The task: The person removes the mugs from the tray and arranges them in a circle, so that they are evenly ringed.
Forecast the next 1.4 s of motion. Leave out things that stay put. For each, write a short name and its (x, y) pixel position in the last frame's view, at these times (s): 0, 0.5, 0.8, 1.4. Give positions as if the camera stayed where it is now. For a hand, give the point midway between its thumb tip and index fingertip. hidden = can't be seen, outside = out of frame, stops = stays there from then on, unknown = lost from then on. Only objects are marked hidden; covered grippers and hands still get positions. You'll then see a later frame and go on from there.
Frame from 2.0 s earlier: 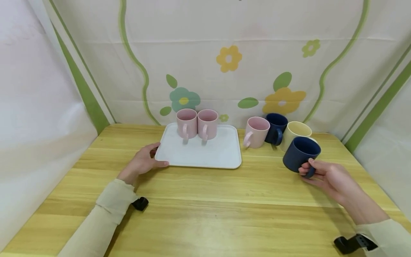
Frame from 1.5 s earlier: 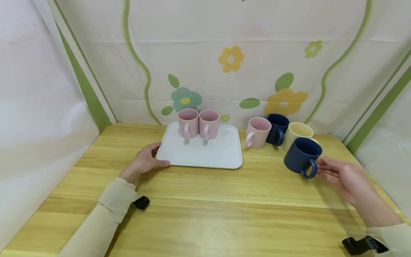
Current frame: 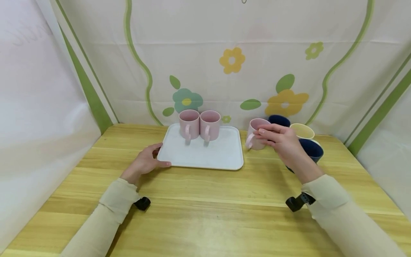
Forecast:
right hand: (258, 129) (236, 128) (226, 128) (209, 131)

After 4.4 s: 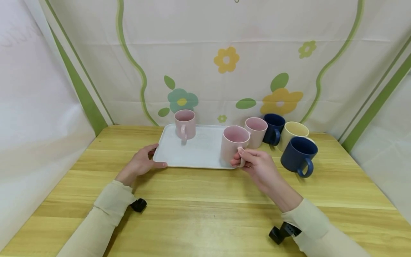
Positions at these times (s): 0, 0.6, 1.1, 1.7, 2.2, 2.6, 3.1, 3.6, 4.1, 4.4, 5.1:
pink mug: (234, 146) (255, 152) (263, 151) stops
right hand: (235, 153) (258, 158) (261, 155) (254, 156) (254, 153) (254, 155) (258, 158) (268, 155) (248, 145) (231, 142) (208, 135)

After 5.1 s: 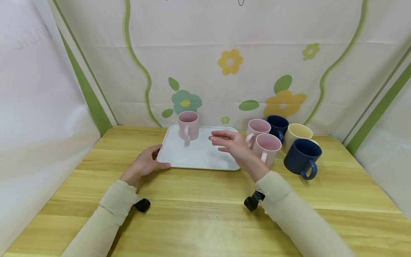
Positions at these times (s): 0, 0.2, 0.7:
right hand: (212, 136) (207, 136) (198, 134)

